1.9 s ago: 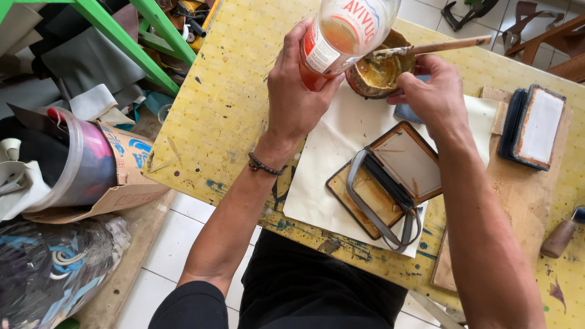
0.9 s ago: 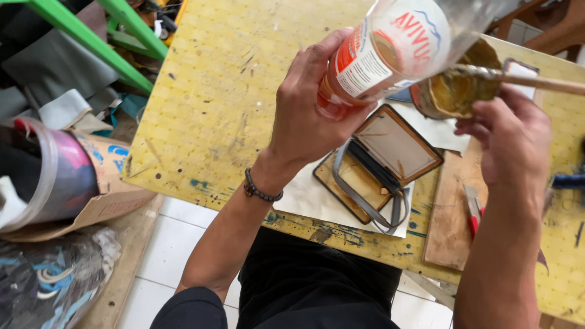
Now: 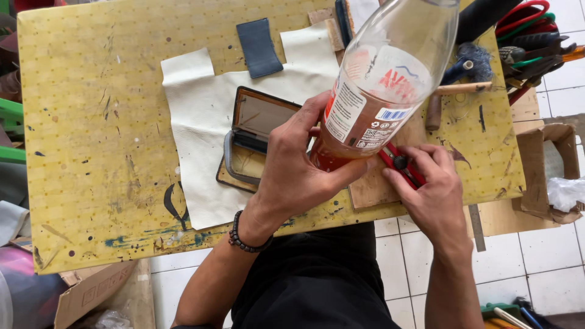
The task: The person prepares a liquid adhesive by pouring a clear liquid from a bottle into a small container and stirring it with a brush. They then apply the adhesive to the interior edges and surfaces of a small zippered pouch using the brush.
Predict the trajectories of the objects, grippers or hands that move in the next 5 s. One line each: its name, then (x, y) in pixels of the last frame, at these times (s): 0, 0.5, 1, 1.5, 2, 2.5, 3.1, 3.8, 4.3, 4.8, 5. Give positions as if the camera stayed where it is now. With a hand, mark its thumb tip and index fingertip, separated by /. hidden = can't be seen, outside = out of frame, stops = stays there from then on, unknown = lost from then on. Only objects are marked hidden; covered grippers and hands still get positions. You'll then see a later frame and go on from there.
clear plastic bottle of amber glue: (388, 82) (397, 114) (405, 124) (416, 129) (472, 134) (446, 135) (447, 126) (451, 121) (455, 118) (452, 117) (448, 117)
light blue bottle cap: hidden (459, 38) (450, 61) (466, 68) (553, 75) (446, 78) (396, 103) (400, 100) (343, 75) (347, 153) (351, 161)
small glue-crusted can: hidden hidden (475, 114) (475, 114) (475, 114) (379, 115) (357, 113) stops
wooden-handled glue brush: (460, 88) (460, 88) (460, 88) (460, 88) (460, 88) (386, 70) (366, 75) stops
red utility knife: (402, 166) (433, 184) (490, 162) (488, 154) (483, 191) stops
left hand: (373, 159)/(346, 99) (380, 170)/(359, 111) (395, 176)/(377, 122) (404, 181)/(386, 128) (404, 183)/(423, 132) (363, 145)/(366, 150) (382, 119)/(401, 72) (413, 102)/(392, 99) (358, 86)/(347, 76) (358, 154)/(345, 145) (360, 166)/(347, 149)
right hand: (385, 174)/(400, 149) (427, 191)/(432, 173) (484, 168)/(504, 143) (475, 157)/(513, 137) (440, 159)/(471, 109) (418, 156)/(456, 105) (434, 159)/(455, 87) (430, 140)/(466, 86) (441, 127)/(472, 85) (446, 129)/(468, 84) (448, 130)/(464, 85)

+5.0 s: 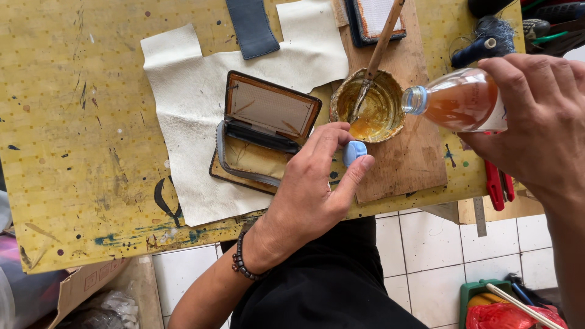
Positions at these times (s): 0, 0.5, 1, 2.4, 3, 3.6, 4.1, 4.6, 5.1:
clear plastic bottle of amber glue: (464, 101) (462, 99) (462, 98) (469, 97) (470, 108) (452, 114) (440, 112) (449, 113) (451, 116)
light blue bottle cap: (355, 154) (352, 155) (351, 159) (352, 161) (374, 128) (397, 110) (384, 121) (390, 103) (396, 105)
left hand: (366, 160)/(351, 140) (364, 163)/(350, 145) (364, 167)/(350, 148) (365, 169)/(350, 152) (384, 145)/(376, 110) (421, 121)/(395, 112) (386, 104)/(384, 131) (397, 119)/(384, 100) (405, 123)/(400, 89)
right hand: (462, 115)/(486, 63) (463, 125)/(484, 63) (464, 121)/(485, 61) (460, 121)/(487, 61) (448, 140)/(481, 74) (424, 126)/(471, 76) (423, 137)/(464, 77) (429, 139)/(472, 80) (427, 128)/(478, 78)

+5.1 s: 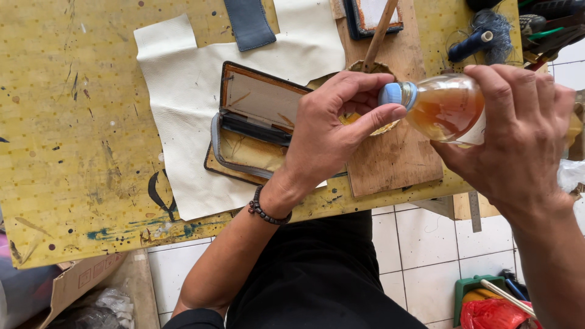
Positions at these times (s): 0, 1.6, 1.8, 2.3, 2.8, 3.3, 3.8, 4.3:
clear plastic bottle of amber glue: (446, 108) hidden hidden hidden outside stops
small glue-crusted can: (371, 87) (371, 87) (371, 87) (387, 103) (385, 106) (367, 107) (367, 108) (376, 107)
wooden-handled glue brush: (379, 35) (379, 35) (379, 35) (391, 42) (396, 41) (383, 54) (405, 68) (464, 86)
left hand: (401, 113)/(395, 79) (389, 138)/(371, 71) (381, 141)/(366, 70) (390, 145)/(368, 69) (369, 144)/(377, 84) (303, 135)/(302, 109) (370, 147)/(340, 81) (363, 148)/(343, 81)

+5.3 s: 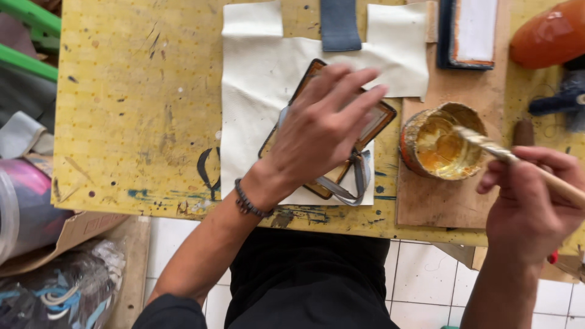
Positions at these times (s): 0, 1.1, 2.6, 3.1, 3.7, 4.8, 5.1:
wooden-handled glue brush: (521, 165) (498, 167) (481, 163) stops
small open zippered pouch: (327, 133) (313, 144) (329, 160) (333, 156) stops
left hand: (370, 117)/(381, 86) (362, 135)/(362, 129) (283, 166)/(283, 149) (288, 166)/(288, 146) (288, 166)/(289, 145) (291, 168)/(293, 139) (292, 166)/(294, 137)
right hand: (517, 159)/(516, 152) (508, 165)/(498, 156) (507, 177)/(495, 160) (510, 176)/(503, 167) (488, 165)/(483, 161) (511, 170)/(494, 156) (506, 170)/(495, 159)

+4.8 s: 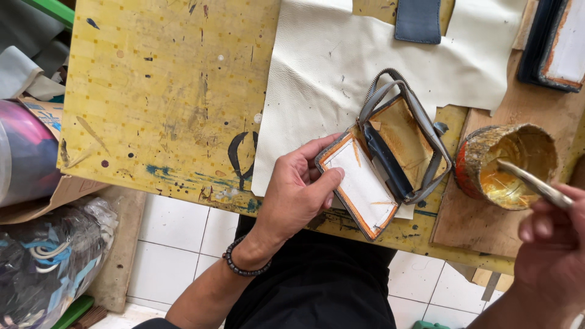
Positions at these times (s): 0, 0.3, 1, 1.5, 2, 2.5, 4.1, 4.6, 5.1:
wooden-handled glue brush: (548, 191) (552, 192) (575, 207) (442, 196) (436, 193) (417, 213) (575, 225) (570, 209) (566, 194)
left hand: (342, 169)/(344, 134) (345, 168)/(347, 133) (350, 174)/(349, 132) (347, 175)/(355, 130) (347, 177)/(354, 134) (347, 180)/(356, 135) (319, 182)/(322, 151) (320, 178)/(327, 149) (322, 175)/(330, 147)
right hand: (581, 204)/(561, 185) (579, 206)/(564, 189) outside (421, 183)/(420, 167) (414, 183)/(418, 171) (399, 199)/(403, 181) outside unknown

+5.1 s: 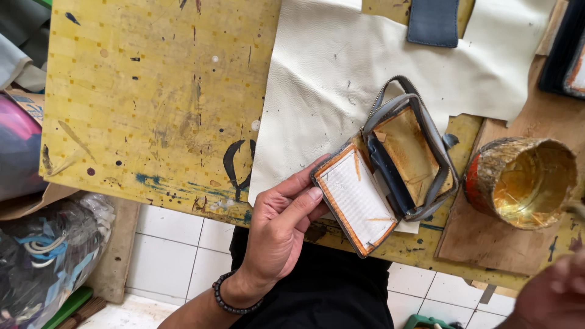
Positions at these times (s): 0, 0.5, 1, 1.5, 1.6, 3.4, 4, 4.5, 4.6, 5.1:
wooden-handled glue brush: (577, 208) (411, 220) (416, 211) (406, 220) (401, 228) (564, 207) (405, 163) (405, 165) (412, 166) (406, 175)
small open zippered pouch: (384, 174) (376, 164) (375, 162) (375, 162) (374, 163) (370, 175) (353, 170) stops
left hand: (319, 191)/(328, 159) (317, 187)/(327, 152) (317, 186)/(326, 153) (316, 186)/(325, 152) (316, 186)/(326, 151) (309, 191)/(302, 142) (301, 187)/(300, 139) stops
right hand: outside (391, 212)/(393, 191) (393, 198)/(399, 182) (382, 211)/(384, 191) (375, 215)/(377, 199) outside/(582, 254) (386, 163)/(382, 143) (381, 163)/(376, 145) (385, 163)/(380, 144) (377, 173)/(373, 159)

